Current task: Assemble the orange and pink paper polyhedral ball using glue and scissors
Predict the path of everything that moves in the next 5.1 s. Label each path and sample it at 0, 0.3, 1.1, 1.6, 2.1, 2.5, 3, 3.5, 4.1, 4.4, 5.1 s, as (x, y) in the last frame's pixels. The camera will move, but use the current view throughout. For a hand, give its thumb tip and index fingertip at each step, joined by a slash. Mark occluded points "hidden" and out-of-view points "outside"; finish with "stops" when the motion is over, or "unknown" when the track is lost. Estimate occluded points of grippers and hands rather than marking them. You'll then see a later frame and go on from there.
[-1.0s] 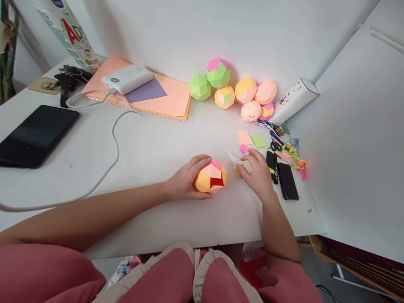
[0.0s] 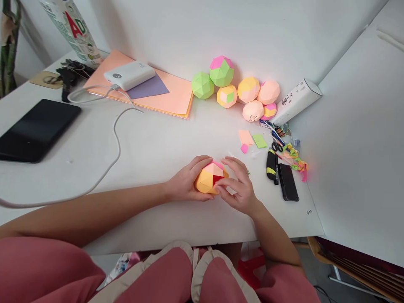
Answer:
glue bottle with yellow-green label: (245, 168) (245, 168) (255, 154) (262, 178) (247, 186) (242, 191) (234, 195) (234, 195) (236, 196) (235, 195) (232, 194)
left hand: (214, 199)/(217, 159) (213, 199)/(217, 161) (210, 185)/(210, 152) (211, 193)/(214, 159) stops
right hand: (219, 184)/(216, 186) (220, 187)/(215, 186) (246, 160)/(256, 150) (265, 190)/(268, 170) (249, 203)/(256, 179) (239, 209)/(253, 183) (231, 210)/(247, 185) (229, 210)/(246, 186) stops

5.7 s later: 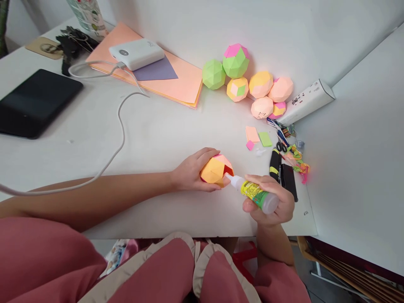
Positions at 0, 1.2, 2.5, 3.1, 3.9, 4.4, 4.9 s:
glue bottle with yellow-green label: (255, 194) (277, 183) (266, 180) (267, 178) (268, 180) (282, 164) (262, 151)
left hand: (220, 187)/(223, 153) (219, 194)/(226, 156) (216, 201)/(227, 160) (216, 202)/(227, 160) (216, 202)/(227, 160) (211, 203)/(225, 158) (219, 177)/(219, 151)
right hand: (237, 204)/(258, 186) (278, 194)/(286, 174) (263, 184)/(272, 170) (262, 181)/(271, 169) (263, 183)/(271, 170) (297, 162)/(290, 159) (254, 153)/(261, 151)

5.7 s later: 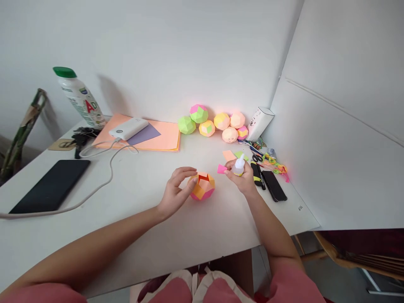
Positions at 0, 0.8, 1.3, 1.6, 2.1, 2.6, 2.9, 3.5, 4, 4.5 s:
glue bottle with yellow-green label: (239, 167) (219, 153) (240, 160) (240, 163) (228, 160) (224, 164) stops
small pink paper piece: (222, 169) (189, 170) (201, 188) (199, 188) (202, 194) stops
left hand: (196, 178)/(198, 176) (194, 172)/(194, 176) (205, 187)/(203, 195) (202, 183)/(200, 197) (206, 187)/(204, 202) (205, 191)/(204, 204) stops
right hand: (224, 170)/(231, 167) (216, 166)/(227, 148) (230, 172)/(236, 151) (231, 176)/(236, 156) (226, 164)/(223, 160) (219, 165)/(219, 164) (218, 167)/(224, 166) (214, 172)/(222, 169) (213, 171)/(223, 169) (213, 170)/(225, 169)

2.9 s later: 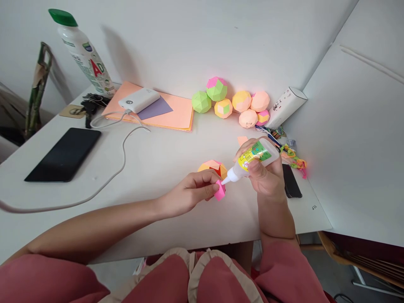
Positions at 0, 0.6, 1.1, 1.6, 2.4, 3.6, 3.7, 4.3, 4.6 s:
glue bottle with yellow-green label: (253, 159) (253, 162) (253, 161) (254, 161) (254, 162) (270, 149) (272, 149) (272, 148) (272, 139)
small pink paper piece: (220, 190) (220, 189) (220, 190) (220, 188) (219, 188) (219, 177) (217, 174) (207, 156) (206, 156)
left hand: (224, 184)/(219, 196) (223, 185)/(219, 197) (223, 186)/(219, 197) (223, 184)/(220, 195) (223, 184)/(219, 195) (222, 183)/(225, 184) (221, 179)/(223, 179) (213, 158)/(206, 161) (211, 155)/(205, 160)
right hand: (248, 162)/(251, 159) (242, 167)/(249, 163) (242, 165)/(251, 164) (242, 165)/(252, 163) (241, 165)/(253, 164) (283, 136)/(259, 148) (287, 135)/(260, 146) (283, 139)/(261, 143) (277, 135)/(271, 128)

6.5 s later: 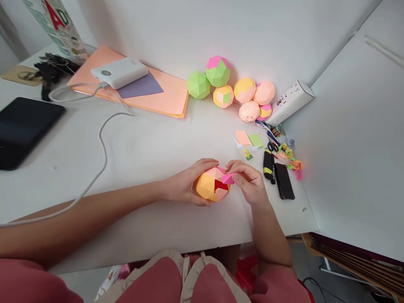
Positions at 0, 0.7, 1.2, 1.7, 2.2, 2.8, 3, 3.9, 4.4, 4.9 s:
orange and pink paper ball: (213, 184) (210, 192) (210, 191) (210, 192) (212, 189) (217, 188) stops
small pink paper piece: (228, 178) (229, 179) (230, 179) (228, 182) (228, 188) (227, 191) (225, 193) (223, 199) stops
left hand: (210, 206)/(222, 165) (212, 198)/(218, 179) (212, 199)/(218, 178) (211, 199)/(216, 177) (208, 208)/(220, 173) (208, 215)/(223, 169) (207, 216)/(222, 171) (207, 215)/(221, 176) stops
right hand: (233, 173)/(229, 173) (233, 173)/(234, 176) (232, 174)/(234, 179) (231, 177)/(233, 181) (230, 182)/(231, 186) (229, 187)/(228, 189) (227, 191)/(223, 191) (225, 196)/(220, 198) stops

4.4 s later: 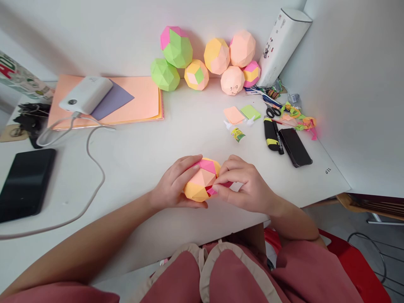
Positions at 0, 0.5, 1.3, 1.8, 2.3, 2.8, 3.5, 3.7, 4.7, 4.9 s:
small pink paper piece: (212, 190) (212, 190) (217, 187) (214, 188) (216, 187) (217, 185) (219, 181) (218, 181) (209, 181) (209, 182)
left hand: (208, 209)/(202, 168) (208, 208)/(203, 168) (208, 208)/(203, 167) (207, 210)/(205, 163) (208, 211)/(208, 163) (210, 210)/(210, 163) unknown
right hand: (213, 186)/(211, 192) (213, 186)/(211, 192) (210, 191)/(217, 187) (214, 182)/(213, 182) (214, 184)/(216, 183) (214, 184)/(216, 182) (215, 189)/(216, 180) (216, 186)/(215, 179) (210, 188)/(204, 179) (212, 189)/(205, 181)

